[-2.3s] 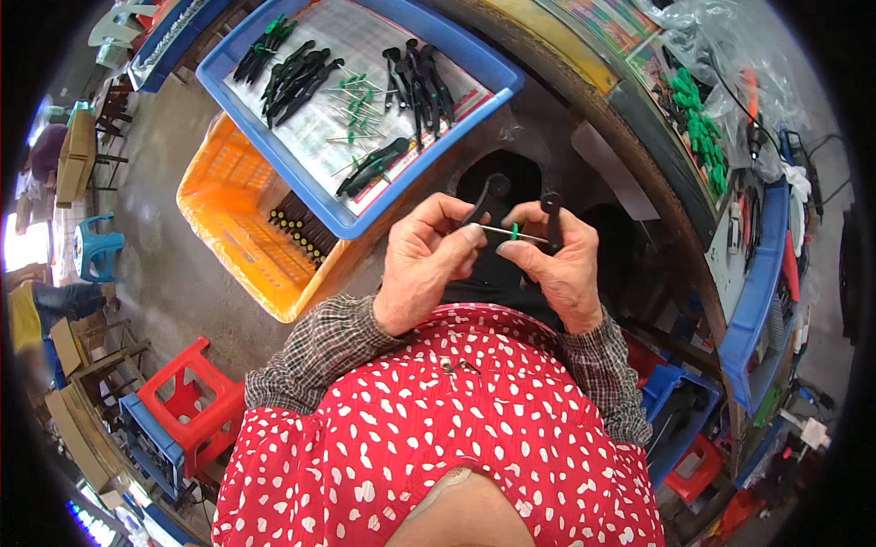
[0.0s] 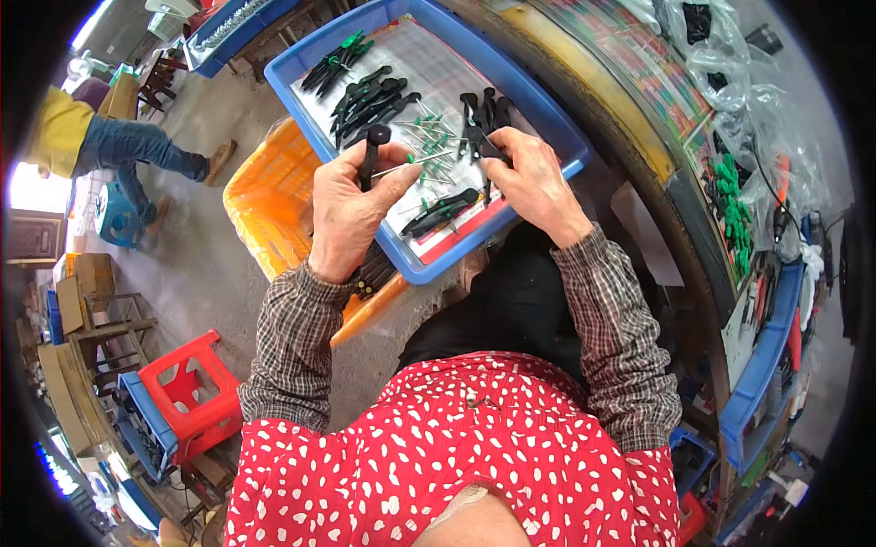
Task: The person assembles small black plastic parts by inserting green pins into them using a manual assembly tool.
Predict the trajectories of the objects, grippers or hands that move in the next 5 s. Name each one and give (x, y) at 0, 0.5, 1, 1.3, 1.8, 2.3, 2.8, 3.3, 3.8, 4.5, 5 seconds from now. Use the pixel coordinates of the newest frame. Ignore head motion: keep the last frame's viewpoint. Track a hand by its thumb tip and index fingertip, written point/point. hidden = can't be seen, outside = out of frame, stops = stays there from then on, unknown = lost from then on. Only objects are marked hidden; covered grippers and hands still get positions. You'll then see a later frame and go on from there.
black plastic arm with round end: (370, 157) (360, 160) (423, 223) (452, 228) (501, 253) (513, 279) (534, 266) (521, 262) (537, 261) (548, 274) (554, 278)
black plastic arm with round end: (487, 148) (484, 121) (482, 134) stops
metal pin with green disc: (412, 161) (400, 162) (465, 240) (501, 253) (539, 285) (555, 313) (577, 308) (568, 299) (573, 300) (573, 309) (579, 308)
left hand: (414, 172)/(409, 158) (402, 172)/(399, 161) (464, 244)/(460, 232) (481, 257)/(479, 245) (518, 276)/(515, 264) (529, 302)/(523, 295) (542, 293)/(540, 276) (515, 279)/(520, 268) (526, 281)/(539, 273) (540, 295)/(539, 278) (547, 298)/(546, 275)
right hand: (491, 161)/(495, 147) (488, 137)/(500, 121) (481, 249)/(482, 232) (518, 264)/(518, 253) (547, 293)/(546, 288) (559, 324)/(559, 316) (563, 321)/(568, 308) (559, 302)/(560, 295) (564, 305)/(566, 295) (562, 311)/(565, 301) (569, 309)/(573, 299)

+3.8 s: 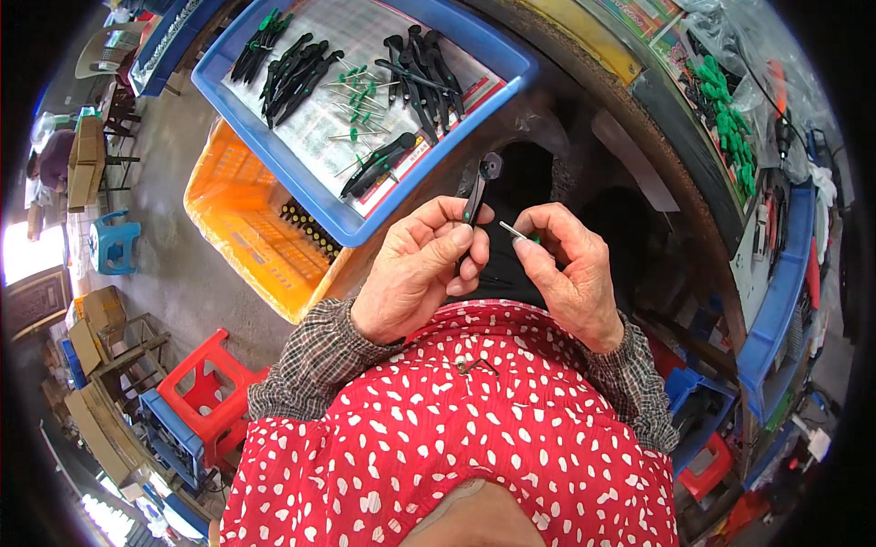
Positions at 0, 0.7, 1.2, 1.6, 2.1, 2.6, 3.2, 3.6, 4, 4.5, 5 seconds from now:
black plastic arm with round end: (475, 198) (495, 212) (504, 215) (535, 203) (644, 140) (656, 44) (609, 2) (609, 5) (611, 10) (638, 18) (637, 151)
metal pin with green disc: (531, 239) (532, 251) (540, 248) (550, 232) (647, 171) (657, 63) hidden hidden hidden (699, 77) (678, 219)
small green plastic plug: hidden hidden hidden (516, 205) hidden hidden hidden (660, 48) (659, 47) (660, 94) (651, 176)
left hand: (462, 224)/(483, 213) (488, 239)/(486, 218) (498, 240)/(494, 213) (521, 229)/(520, 197) (619, 156)/(636, 120) (645, 49)/(653, 31) (613, 12)/outside (608, 11)/(604, 1) (611, 17)/(607, 8) (646, 36)/(642, 35) (641, 171)/(635, 171)
right hand: (521, 246)/(521, 234) (519, 254)/(521, 242) (528, 250)/(530, 238) (549, 238)/(554, 225) (643, 175)/(655, 165) (662, 60)/(664, 67) (682, 67)/(683, 72) (676, 53)/(674, 45) (663, 58)/(659, 45) (677, 63)/(677, 57) (644, 187)/(669, 154)

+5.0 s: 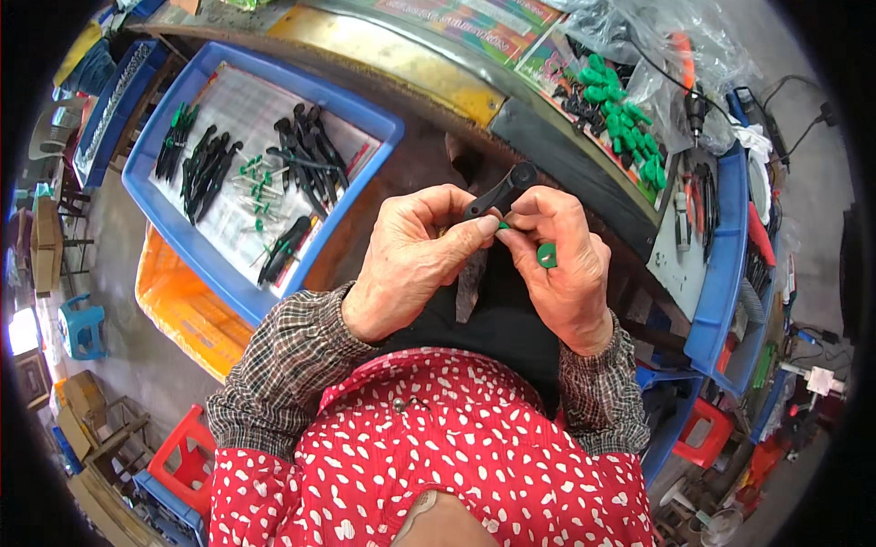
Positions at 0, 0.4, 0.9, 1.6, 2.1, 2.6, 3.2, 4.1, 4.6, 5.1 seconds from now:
black plastic arm with round end: (490, 200) (477, 254) (463, 259) (461, 260) (461, 261) (458, 262) stops
metal pin with green disc: (546, 256) (507, 326) (520, 310) (519, 305) (517, 306) (514, 307) (511, 309) stops
small green plastic plug: (502, 224) (487, 255) (471, 288) (475, 281) (474, 283) (472, 283) (468, 283) stops
left hand: (494, 220)/(493, 220) (481, 277)/(478, 277) (462, 281)/(465, 280) (461, 278)/(465, 277) (461, 280)/(464, 279) (457, 281)/(461, 280) stops
right hand: (507, 232)/(521, 194) (490, 289)/(489, 257) (473, 293)/(481, 277) (478, 289)/(484, 277) (477, 291)/(482, 275) stops

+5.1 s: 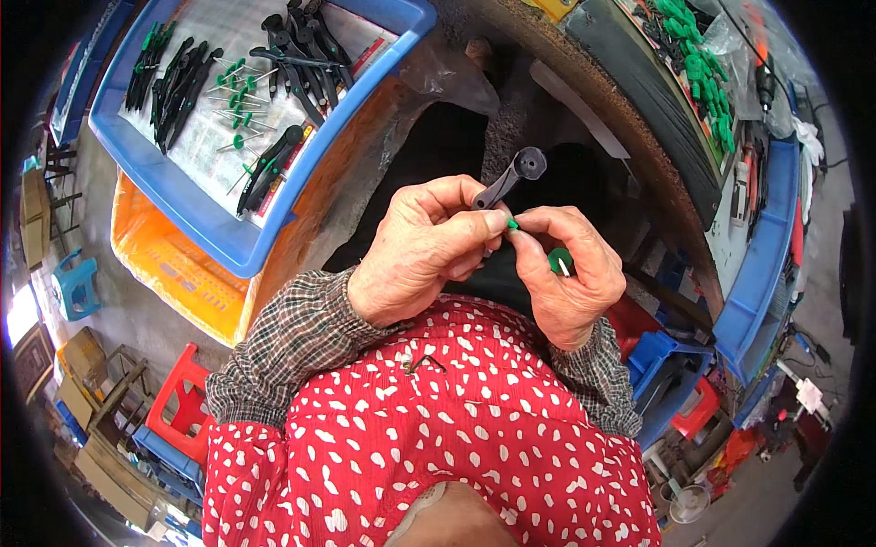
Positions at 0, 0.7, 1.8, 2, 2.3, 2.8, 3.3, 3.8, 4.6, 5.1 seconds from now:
black plastic arm with round end: (497, 190) (482, 192) (477, 195) (477, 197) (477, 199) (476, 199) (473, 197) (479, 202) (490, 210) (487, 207)
metal pin with green disc: (560, 260) (547, 253) (547, 246) (546, 247) (545, 250) (538, 249) (527, 262) (549, 261) (549, 277) (549, 276)
small green plastic plug: (512, 223) (498, 223) (499, 221) (498, 221) (497, 222) (494, 223) (491, 227) (498, 233) (506, 240) (505, 237)
left hand: (495, 219)/(497, 214) (482, 219)/(485, 216) (482, 221)/(484, 211) (483, 225)/(486, 210) (485, 227)/(485, 211) (481, 225)/(484, 213) (481, 224)/(484, 216) (483, 228)/(488, 231) (489, 239)/(489, 242) (489, 235)/(490, 238)
right hand: (515, 234)/(528, 216) (504, 234)/(514, 214) (502, 233)/(507, 219) (502, 232)/(508, 218) (501, 231)/(509, 216) (498, 232)/(507, 218) (492, 238)/(502, 218) (500, 242)/(511, 224) (506, 247)/(517, 231) (506, 246)/(520, 229)

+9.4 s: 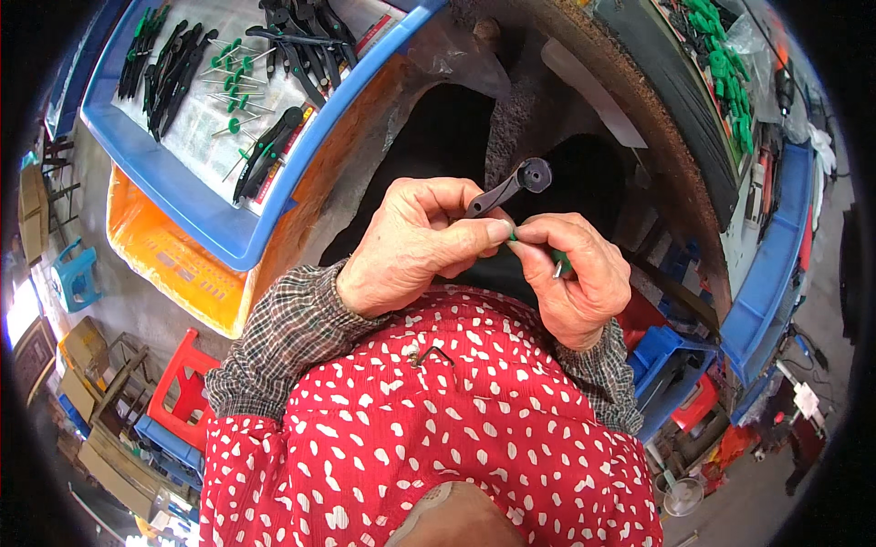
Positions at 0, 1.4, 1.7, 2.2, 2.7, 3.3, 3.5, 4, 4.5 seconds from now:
black plastic arm with round end: (493, 197) (509, 190) (490, 191) (509, 195) (526, 204) (536, 201) (534, 199) (577, 76) hidden
metal pin with green disc: (561, 261) (572, 261) (553, 265) (747, 277) hidden hidden hidden hidden hidden
clear plastic bag: (762, 55) (762, 55) (762, 55) (762, 55) (762, 55) (762, 55) (762, 55) (762, 55) (760, 28)
left hand: (498, 231)/(499, 231) (512, 223)/(510, 225) (498, 228)/(495, 228) (518, 234)/(513, 233) (529, 238)/(524, 238) (538, 237)/(534, 234) (538, 235)/(534, 231) (592, 117)/(603, 107) unknown
right hand: (515, 244)/(527, 230) (527, 243)/(540, 229) (523, 247)/(535, 232) (746, 245)/(751, 246) (743, 242)/(749, 244) (752, 248)/(748, 249) (758, 244)/(757, 246) (810, 120)/(814, 132) unknown

